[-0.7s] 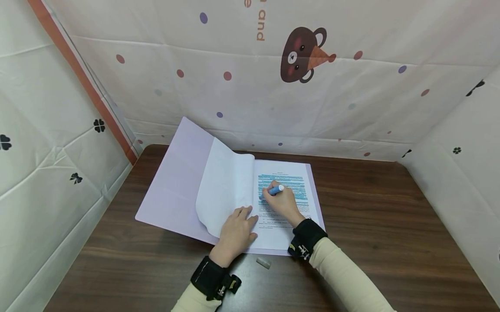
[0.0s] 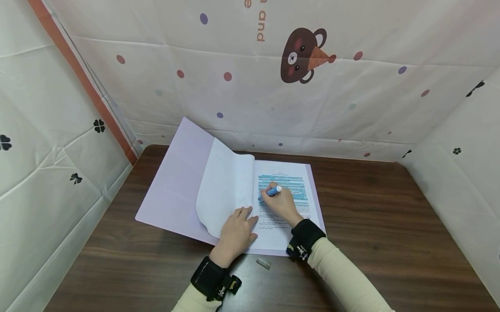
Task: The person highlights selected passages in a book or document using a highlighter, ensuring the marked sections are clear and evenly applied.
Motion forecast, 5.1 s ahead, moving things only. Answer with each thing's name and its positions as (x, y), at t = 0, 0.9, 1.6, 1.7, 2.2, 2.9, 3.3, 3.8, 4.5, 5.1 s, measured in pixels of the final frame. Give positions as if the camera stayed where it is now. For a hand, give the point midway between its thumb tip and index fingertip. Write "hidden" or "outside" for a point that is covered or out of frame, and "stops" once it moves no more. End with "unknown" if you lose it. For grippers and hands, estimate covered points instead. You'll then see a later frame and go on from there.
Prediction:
blue highlighter: (273, 192) (273, 191) (276, 191) (276, 191) (277, 191) (277, 191) (280, 191) (289, 195) (307, 195) (323, 202)
right hand: (267, 195) (268, 196) (271, 195) (272, 196) (273, 195) (273, 195) (275, 194) (283, 197) (301, 197) (317, 203)

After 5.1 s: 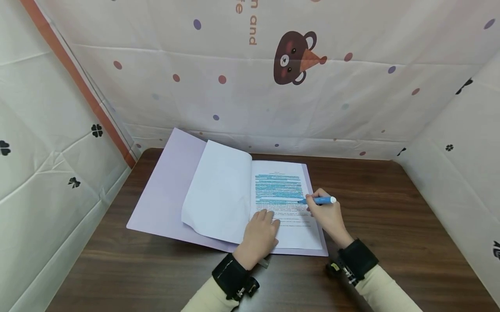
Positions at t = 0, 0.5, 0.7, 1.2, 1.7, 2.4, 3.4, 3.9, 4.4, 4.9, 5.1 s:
blue highlighter: (319, 200) (328, 203) (332, 204) (337, 206) (346, 207) (349, 212) (350, 212) (355, 210) (355, 208) (348, 209) (346, 209)
printed page with blue highlighting: (280, 203) (280, 203) (280, 203) (280, 203) (280, 203) (280, 203) (280, 202) (281, 201) (279, 193) (276, 193) (266, 188)
left hand: (279, 234) (303, 240) (310, 242) (319, 242) (316, 242) (316, 240) (315, 236) (311, 226) (301, 210) (273, 204) (259, 205)
right hand: (313, 201) (321, 204) (325, 204) (330, 205) (338, 207) (341, 210) (344, 211) (347, 209) (347, 207) (341, 208) (339, 209)

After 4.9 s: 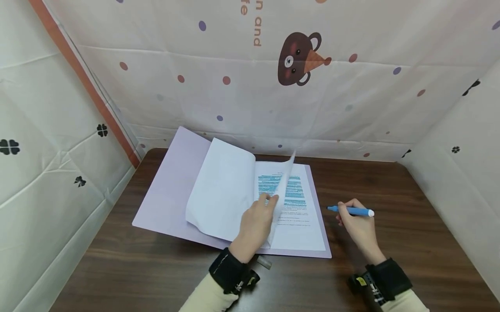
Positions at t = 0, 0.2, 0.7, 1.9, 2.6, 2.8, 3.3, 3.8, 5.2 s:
printed page with blue highlighting: (280, 194) (269, 189) (251, 192) (231, 194) (229, 193) (228, 193) (224, 192) stops
left hand: (276, 205) (262, 206) (243, 211) (236, 221) (226, 237) (225, 238) (262, 239) (270, 246) (262, 234)

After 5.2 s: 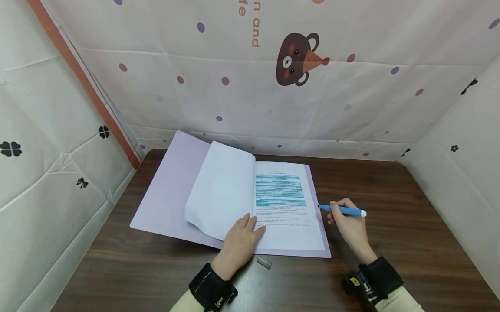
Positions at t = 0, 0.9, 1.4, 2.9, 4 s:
blue highlighter: (345, 211) (335, 205) (326, 203) (308, 199) (295, 201)
right hand: (337, 209) (328, 203) (320, 202) (301, 200) (291, 203)

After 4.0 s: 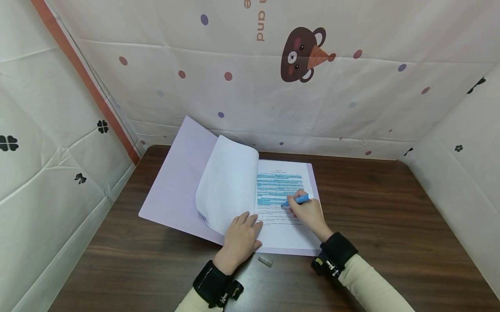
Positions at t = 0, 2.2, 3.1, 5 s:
blue highlighter: (298, 201) (286, 200) (286, 200) (294, 200)
right hand: (293, 203) (281, 203) (281, 203) (291, 203)

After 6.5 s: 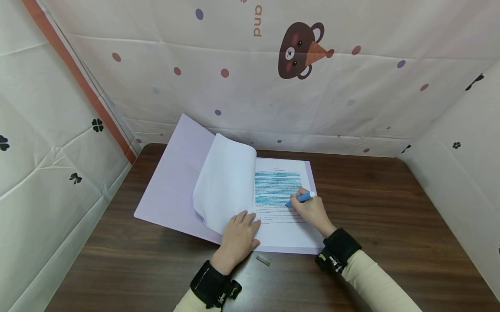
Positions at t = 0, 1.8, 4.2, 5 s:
blue highlighter: (302, 198) (310, 199) (322, 199) (324, 199)
right hand: (298, 202) (305, 203) (316, 203) (319, 202)

